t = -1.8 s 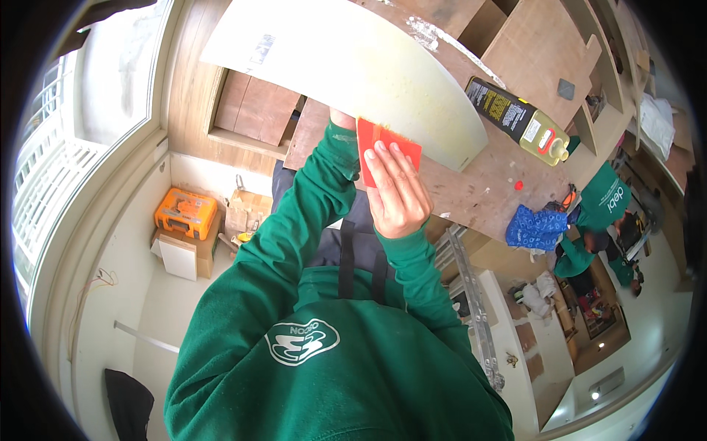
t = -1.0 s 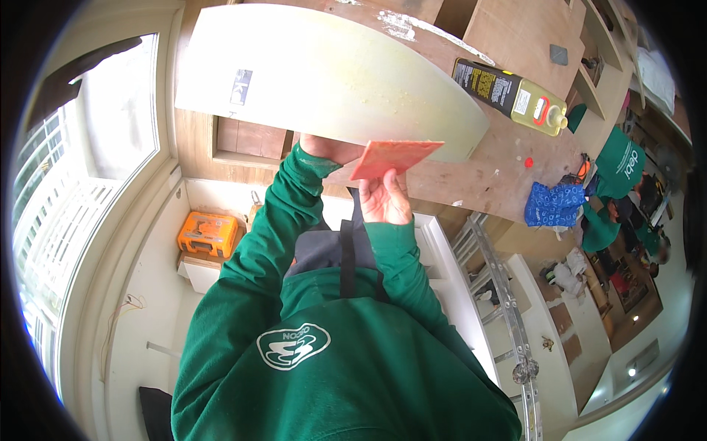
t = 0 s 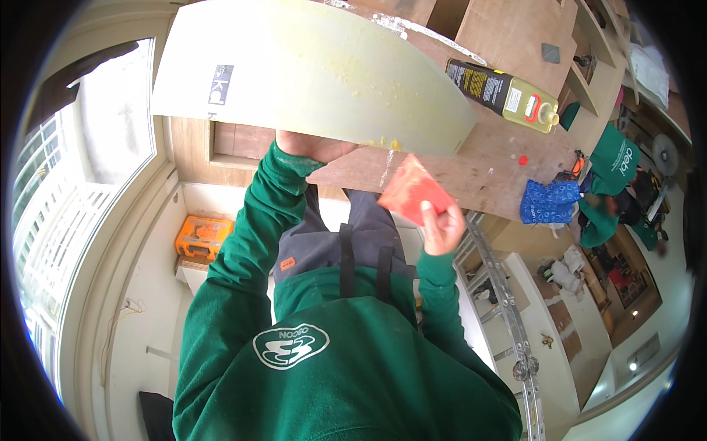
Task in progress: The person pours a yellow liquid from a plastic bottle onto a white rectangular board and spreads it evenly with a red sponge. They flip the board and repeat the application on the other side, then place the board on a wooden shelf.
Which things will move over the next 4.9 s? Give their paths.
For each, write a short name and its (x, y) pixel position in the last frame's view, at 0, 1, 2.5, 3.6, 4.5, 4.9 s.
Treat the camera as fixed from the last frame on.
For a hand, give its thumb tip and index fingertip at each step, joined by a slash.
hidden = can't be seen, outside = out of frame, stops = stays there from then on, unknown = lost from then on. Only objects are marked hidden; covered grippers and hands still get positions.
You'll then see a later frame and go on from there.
white rectangular laminate board: (320, 72) (342, 71) (315, 73) (327, 75) (294, 66) (300, 72)
red plastic spreader: (414, 191) (441, 179) (402, 189) (381, 218) (395, 187) (396, 194)
left hand: (279, 93)/(353, 76) (297, 83)/(377, 67) (295, 113)/(360, 100) (301, 129)/(384, 115) (268, 109)/(345, 80) (282, 128)/(358, 101)
right hand: (426, 202)/(430, 192) (448, 199)/(451, 180) (396, 215)/(402, 195) (410, 235)/(413, 218) (406, 203)/(409, 185) (403, 209)/(408, 192)

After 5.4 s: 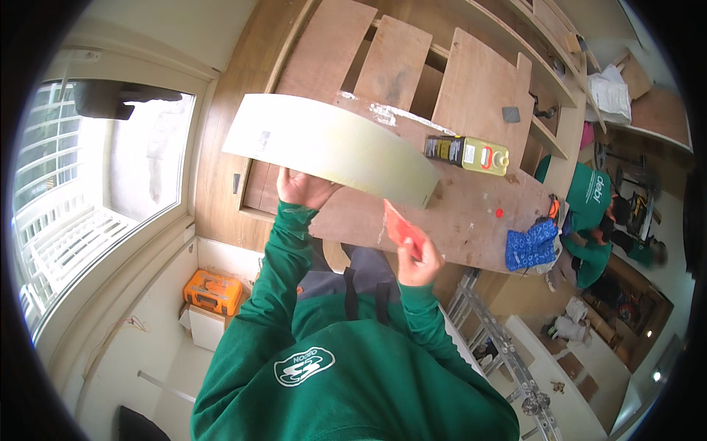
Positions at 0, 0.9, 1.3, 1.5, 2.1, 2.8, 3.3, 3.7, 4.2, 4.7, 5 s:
white rectangular laminate board: (335, 143) (284, 102) (252, 109) (225, 111) (228, 36) outside outside outside outside outside outside
red plastic spreader: (403, 230) (371, 272) (340, 304) (318, 293) (246, 243) (270, 147) (306, 22) outside outside outside outside
left hand: (280, 157)/(325, 140) (213, 98)/(266, 85) (184, 109)/(236, 96) (162, 107)/(210, 94) (178, 31)/(220, 22) outside outside outside outside outside outside
right hand: (408, 240)/(411, 226) (376, 281)/(379, 276) (344, 312)/(348, 308) (320, 302)/(326, 297) (245, 250)/(256, 245) (269, 153)/(278, 156) (307, 21)/(315, 29) outside outside outside outside

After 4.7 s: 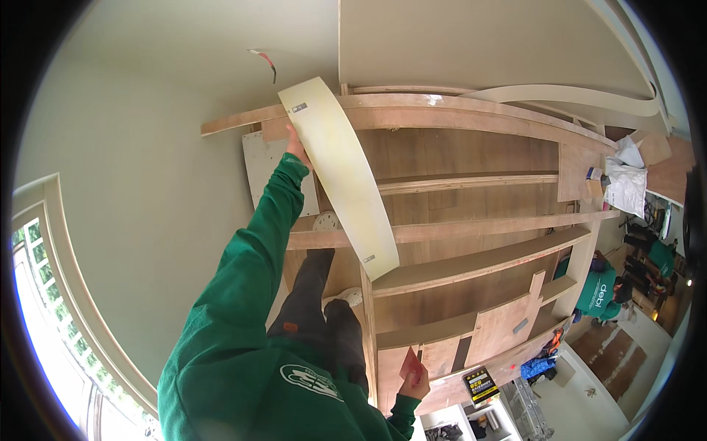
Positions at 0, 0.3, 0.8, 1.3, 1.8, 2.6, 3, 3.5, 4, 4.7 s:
red plastic spreader: (411, 367) (411, 364) (387, 383) (317, 396) (316, 409) (325, 435) outside outside outside (491, 418)
left hand: (287, 123)/(319, 124) (268, 135)/(279, 147) (302, 232)/(292, 224) (401, 312)/(399, 302) (415, 406)/(407, 400) (399, 399)/(397, 393) (388, 406)/(385, 402) (438, 424)/(436, 422) (461, 419)/(459, 417) (423, 404)/(420, 401)
right hand: (414, 372)/(419, 363) (414, 371)/(419, 363) (382, 388)/(390, 383) (317, 397)/(320, 397) (315, 410)/(314, 412) (324, 436)/(323, 437) outside outside outside (488, 419)/(492, 419)

